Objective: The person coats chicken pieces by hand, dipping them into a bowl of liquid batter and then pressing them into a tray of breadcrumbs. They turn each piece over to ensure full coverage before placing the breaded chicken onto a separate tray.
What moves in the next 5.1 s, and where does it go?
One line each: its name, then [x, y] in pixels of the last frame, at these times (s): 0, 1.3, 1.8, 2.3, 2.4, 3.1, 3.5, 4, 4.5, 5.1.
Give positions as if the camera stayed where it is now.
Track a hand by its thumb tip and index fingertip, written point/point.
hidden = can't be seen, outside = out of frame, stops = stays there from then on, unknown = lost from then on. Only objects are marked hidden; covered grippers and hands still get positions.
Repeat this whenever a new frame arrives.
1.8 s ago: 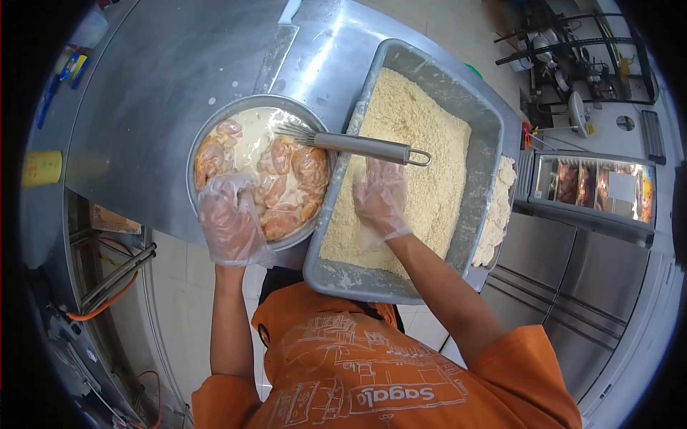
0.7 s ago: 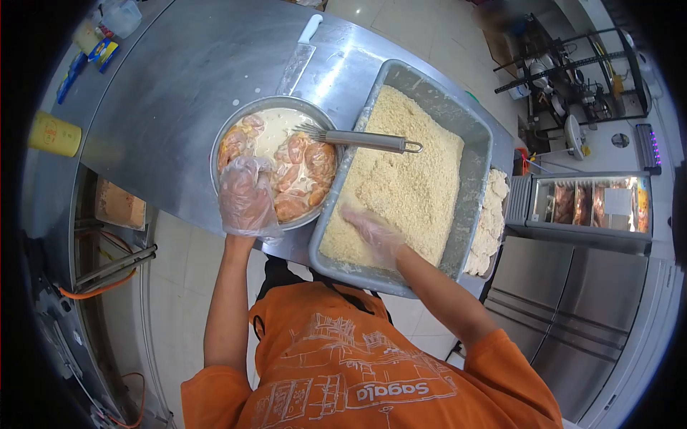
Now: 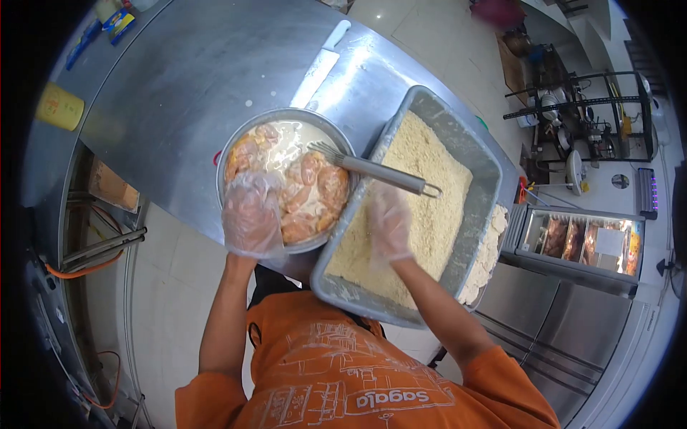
breaded chicken piece: hidden [378, 244] [397, 242] [387, 226] [394, 212] [533, 273] [492, 295] [472, 293] [473, 281] hidden
left hand: [268, 200]/[262, 189] [271, 192]/[269, 183] [270, 195]/[276, 186] [270, 197]/[278, 189] [271, 195]/[278, 188] [265, 193]/[271, 183] [262, 190]/[266, 179] [248, 182]/[250, 169] [266, 186]/[265, 170] [264, 200]/[259, 186]
right hand: [372, 200]/[379, 186] [390, 222]/[387, 217] [429, 218]/[429, 208] [376, 202]/[399, 182] [388, 210]/[404, 208] [532, 278]/[535, 272] [502, 296]/[498, 291] [484, 297]/[483, 295] [476, 285]/[489, 282] [469, 275]/[489, 261]

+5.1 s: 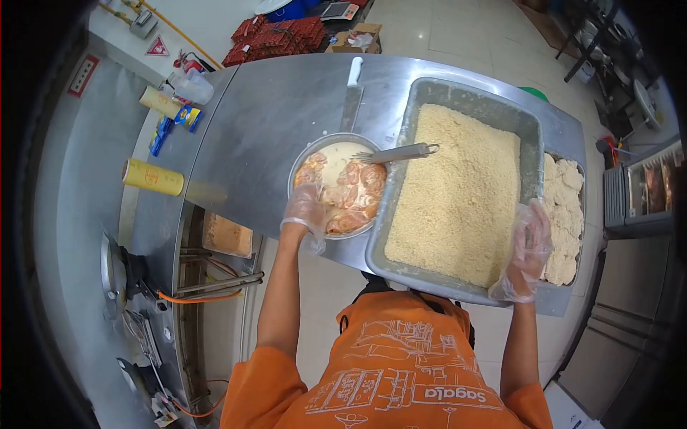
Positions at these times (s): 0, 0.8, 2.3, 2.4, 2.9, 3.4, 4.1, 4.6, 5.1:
chicken fillet piece: hidden [316, 171] [311, 160] [311, 161] [329, 161] [331, 163] [324, 147] [330, 169] [321, 153]
left hand: [322, 203]/[319, 194] [318, 163]/[317, 147] [309, 159]/[310, 150] [306, 160]/[308, 149] [332, 162]/[334, 136] [337, 162]/[334, 156] [323, 145]/[323, 136] [337, 157]/[336, 149] [326, 138]/[319, 139]
right hand: [519, 228]/[534, 204] [492, 227]/[494, 220] [490, 228]/[491, 225] stops

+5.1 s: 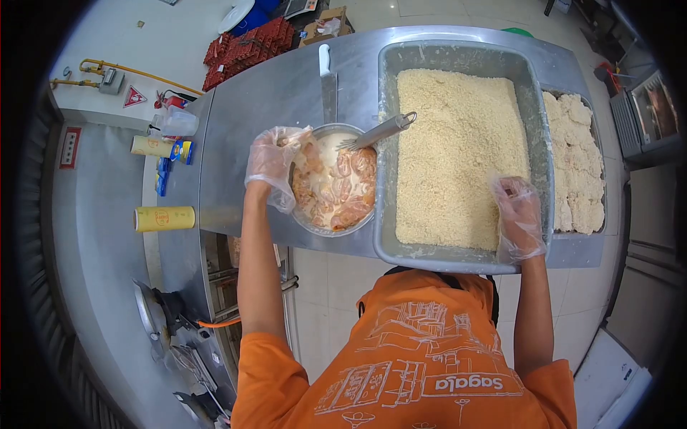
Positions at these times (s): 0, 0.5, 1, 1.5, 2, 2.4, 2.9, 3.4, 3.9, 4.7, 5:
chicken fillet piece: [302, 153] [318, 171] [318, 162] [308, 168] [292, 166] [383, 184] [455, 186] hidden hidden hidden hidden
left hand: [301, 138]/[297, 140] [325, 175]/[326, 170] [327, 176]/[322, 162] [303, 162]/[301, 157] [286, 158]/[287, 152] [390, 174]/[397, 158] [445, 167]/[450, 164] [339, 210]/[345, 198] [330, 206]/[326, 195] stops
right hand: [498, 188]/[500, 187] [498, 190]/[500, 190] [491, 195]/[491, 189] [450, 175]/[446, 156] [444, 144]/[456, 143] [495, 116]/[499, 107] [485, 125]/[489, 128] [456, 156]/[470, 152] [427, 164]/[445, 147] [413, 174]/[431, 147] [409, 166]/[423, 140]

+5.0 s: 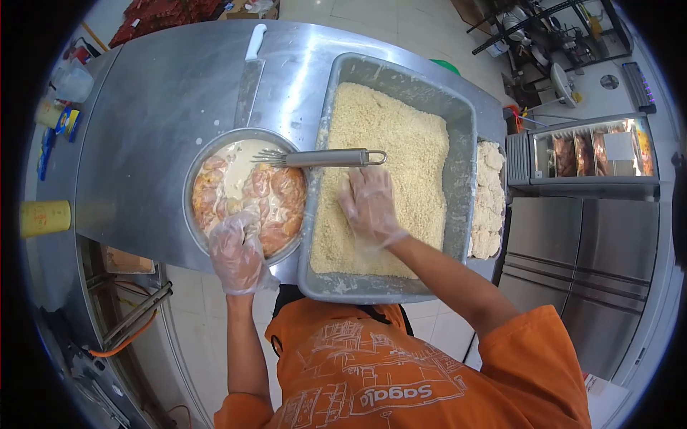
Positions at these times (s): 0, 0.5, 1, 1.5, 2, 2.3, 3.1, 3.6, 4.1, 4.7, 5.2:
chicken fillet piece: hidden hidden [366, 227] [373, 221] [380, 214] [410, 188] [367, 210] [373, 212] [381, 214] hidden hidden
right hand: [338, 194]/[352, 166] [329, 199]/[342, 166] [393, 153]/[407, 118] [348, 186]/[364, 166] [362, 212]/[383, 183] [398, 211]/[406, 176] [343, 189]/[361, 169] [334, 197]/[352, 167] [407, 197]/[429, 175] [355, 186]/[371, 162] [369, 161]/[386, 137]

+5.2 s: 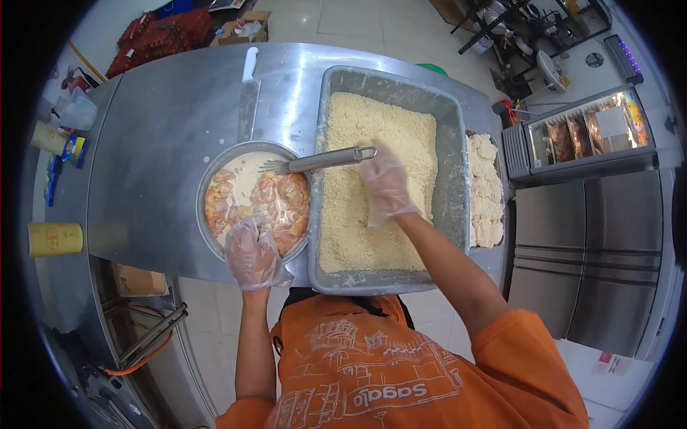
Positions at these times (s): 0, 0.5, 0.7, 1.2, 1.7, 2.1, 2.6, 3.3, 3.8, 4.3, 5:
chicken fillet piece: hidden [405, 169] [421, 172] [374, 208] [405, 196] [534, 183] [509, 212] [513, 221] [482, 230] [473, 223] hidden
left hand: [261, 238]/[253, 225] [262, 234]/[254, 221] [261, 235]/[252, 221] [264, 229]/[258, 220] [261, 230]/[254, 222] [262, 227]/[252, 217] [259, 227]/[246, 215] [252, 227]/[242, 215] [247, 226]/[237, 215] [249, 226]/[243, 219] [237, 237]/[234, 218]
right hand: [365, 162]/[379, 138] [393, 178]/[400, 154] [420, 177]/[423, 153] [354, 186]/[374, 162] [396, 203]/[405, 198] [538, 184]/[537, 182] [519, 210]/[517, 209] [523, 219]/[514, 215] [490, 231]/[478, 225] [469, 221]/[470, 206] [487, 211]/[478, 202]

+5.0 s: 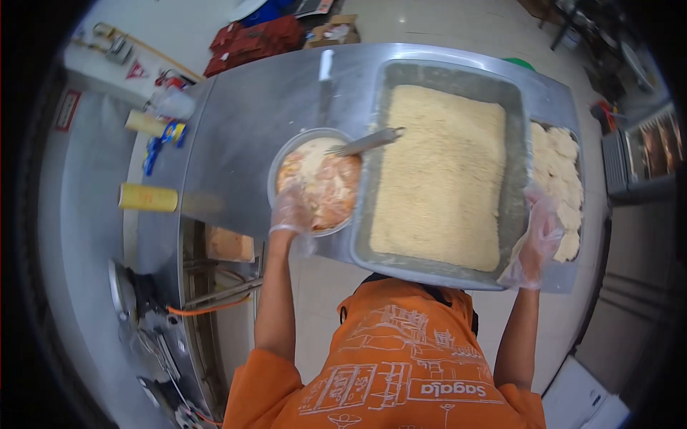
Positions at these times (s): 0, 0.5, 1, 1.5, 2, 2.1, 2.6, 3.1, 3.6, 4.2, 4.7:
raw battered chicken piece: hidden [305, 182] [280, 170] [306, 174] [302, 173] [297, 170] [297, 169] [296, 168] [302, 171] [307, 169] [296, 161]
left hand: [299, 207]/[301, 192] [323, 187]/[309, 176] [288, 173]/[284, 150] [312, 184]/[313, 168] [292, 178]/[295, 163] [288, 172]/[289, 156] [299, 164]/[297, 156] [302, 164]/[298, 157] [312, 172]/[311, 158] [310, 170]/[312, 157] [294, 160]/[292, 148]
right hand: [538, 205]/[530, 195] [490, 207]/[491, 198] [490, 207]/[488, 204] [489, 211]/[489, 206] [490, 212]/[490, 206] [490, 211]/[489, 205] [488, 211]/[489, 209] [488, 212]/[487, 210] stops

